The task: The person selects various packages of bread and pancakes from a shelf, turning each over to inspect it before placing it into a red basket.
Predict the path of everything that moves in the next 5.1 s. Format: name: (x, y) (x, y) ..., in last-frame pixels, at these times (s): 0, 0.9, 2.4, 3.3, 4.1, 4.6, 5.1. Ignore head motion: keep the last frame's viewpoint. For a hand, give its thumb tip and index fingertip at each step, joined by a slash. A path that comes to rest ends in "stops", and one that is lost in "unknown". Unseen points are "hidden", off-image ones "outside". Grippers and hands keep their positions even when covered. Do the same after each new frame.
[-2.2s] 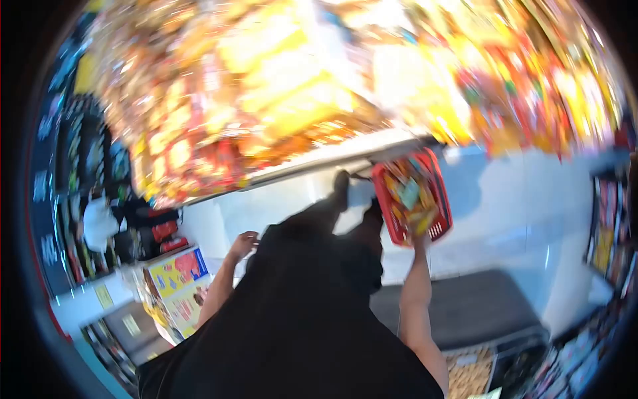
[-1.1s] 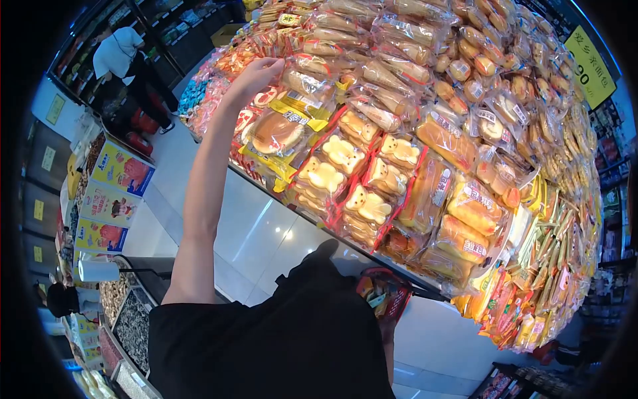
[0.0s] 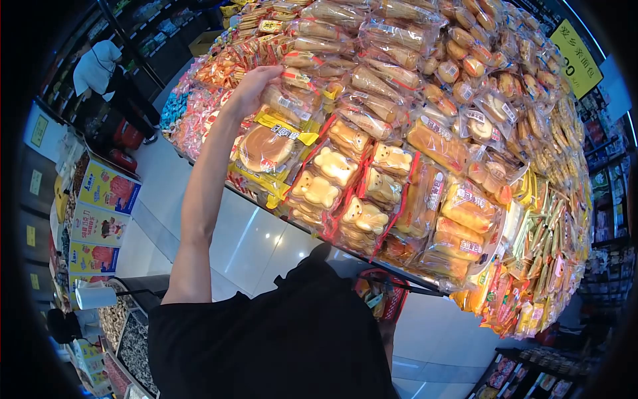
cone-shaped pastry in clear wrapper: (298, 79) (293, 78) (394, 334) hidden hidden hidden hidden
clear pack of small buns: (489, 175) (489, 175) (489, 175) (489, 175) (487, 172) (544, 191) (406, 329)
left hand: (281, 66)/(284, 72) (278, 65)/(283, 79) (361, 289)/(363, 282) (292, 273)/(291, 268) (305, 272)/(302, 266) (297, 271)/(296, 270) (276, 257)/(276, 255)
right hand: (376, 326)/(377, 325) (374, 327)/(373, 327) (401, 331)/(397, 328) (430, 309)/(428, 308) (500, 192)/(503, 174) (555, 205)/(547, 193) (414, 328)/(411, 323)

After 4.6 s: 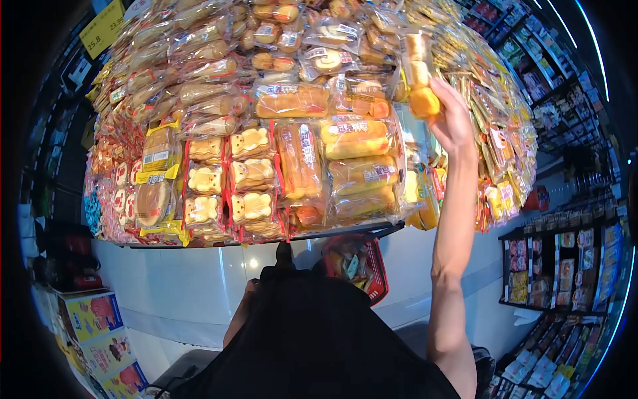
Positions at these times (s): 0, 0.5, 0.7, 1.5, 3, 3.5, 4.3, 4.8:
clear pack of small buns: (419, 76) (388, 276) (367, 280) hidden hidden hidden hidden hidden
left hand: (264, 282)/(264, 281) (239, 281)/(239, 280) (239, 276)/(239, 273) (236, 308)/(237, 308) (245, 276)/(246, 276) (244, 280)/(246, 281) (245, 277)/(250, 277) (245, 283)/(248, 281)
right hand: (438, 81)/(423, 75) (393, 271)/(388, 268) (362, 283)/(362, 283) (380, 258)/(375, 252) (317, 113)/(307, 80) (313, 108)/(308, 81) (327, 98)/(340, 89) (332, 119)/(339, 114)

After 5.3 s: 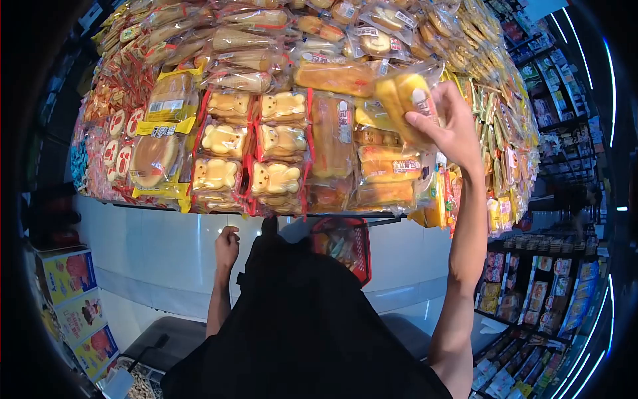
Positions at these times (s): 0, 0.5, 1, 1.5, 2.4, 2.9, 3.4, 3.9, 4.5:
pack of long yellow bread: (408, 106) (368, 213) (379, 240) (382, 266) (353, 266) hidden hidden hidden hidden
left hand: (232, 233)/(236, 232) (354, 276)/(344, 195) (362, 286)/(371, 220) (374, 266)/(381, 240) (264, 243)/(264, 244) (239, 260)/(231, 265) (242, 254)/(243, 253) (268, 231)/(257, 237) (331, 213)/(318, 253)
right hand: (406, 122)/(425, 107) (400, 204)/(421, 170) (432, 221)/(432, 198) (424, 274)/(416, 265) (353, 272)/(350, 276) (352, 245)/(352, 245) (347, 257)/(348, 261) (387, 227)/(399, 229) (379, 185)/(385, 190)

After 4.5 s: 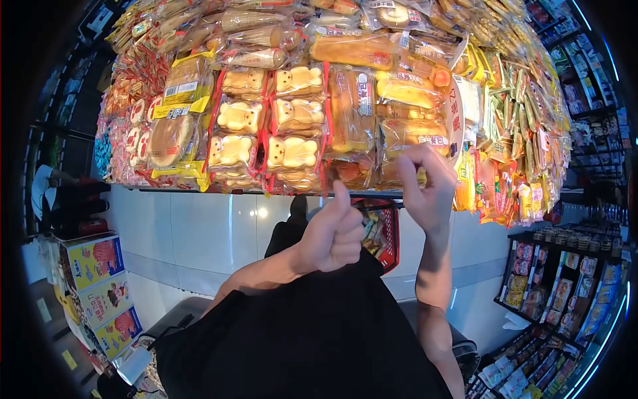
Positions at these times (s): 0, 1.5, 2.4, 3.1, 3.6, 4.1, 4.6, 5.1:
pack of long golden-orange bread: (353, 51) (353, 51) (345, 47) (378, 152) (426, 210) (411, 253) (377, 279) (378, 251)
left hand: (346, 187)/(333, 230) (293, 146)/(280, 194) (279, 159)/(276, 201) (360, 177)/(376, 158) (412, 191)/(433, 191) (408, 244)/(413, 233) (283, 218)/(278, 218) (269, 251)/(265, 250)
right hand: (399, 158)/(406, 163) (341, 79)/(341, 65) (370, 68)/(365, 29) (401, 191)/(424, 169) (427, 266)/(438, 242) (418, 279)/(419, 268) (374, 278)/(377, 278) (379, 251)/(380, 251)

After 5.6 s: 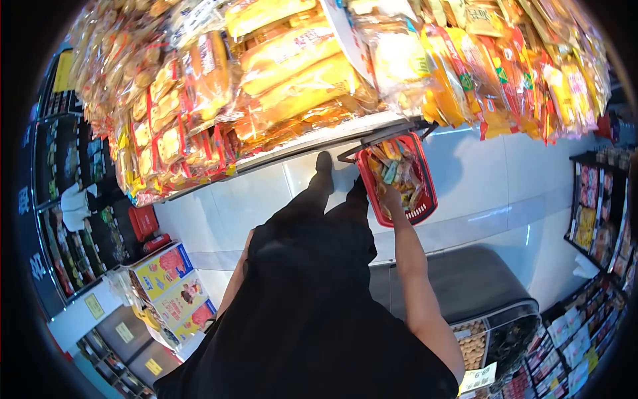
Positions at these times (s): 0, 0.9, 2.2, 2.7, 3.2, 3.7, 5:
round pancake in yellow-edged wrapper: (126, 171) (126, 171) (126, 171) (126, 171) (126, 171) (105, 173) (268, 229)
left hand: (266, 228)/(266, 226) (281, 217)/(281, 214) (261, 204)/(263, 204) (260, 204)/(263, 205) (254, 209)/(258, 209) (243, 207)/(247, 206) (197, 232)/(196, 223)
right hand: (378, 194)/(385, 189) (393, 199)/(391, 199) (198, 127)/(204, 126) (199, 129)/(206, 127) (115, 183)/(108, 180) (79, 170)/(74, 175) (272, 270)/(284, 245)

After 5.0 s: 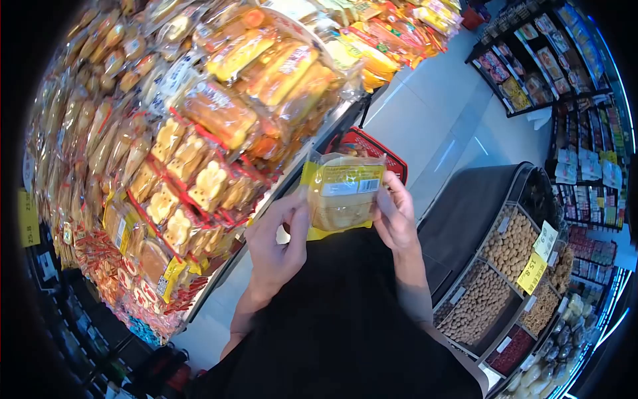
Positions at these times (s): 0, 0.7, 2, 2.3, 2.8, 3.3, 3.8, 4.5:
round pancake in yellow-edged wrapper: (344, 195) (378, 188) (368, 169) stops
left hand: (305, 210)/(301, 199) (352, 193)/(348, 197) (310, 260)/(312, 265) (290, 244)/(295, 252) (280, 237)/(284, 248) (291, 249)/(296, 257) (293, 255)/(298, 260) (286, 259)/(291, 264)
right hand: (383, 193)/(373, 176) (395, 184)/(391, 184) (358, 156)/(369, 160) (321, 128)/(317, 112) (286, 116)/(244, 83) (279, 119)/(245, 95) (252, 130)/(241, 124) (196, 185)/(180, 185)

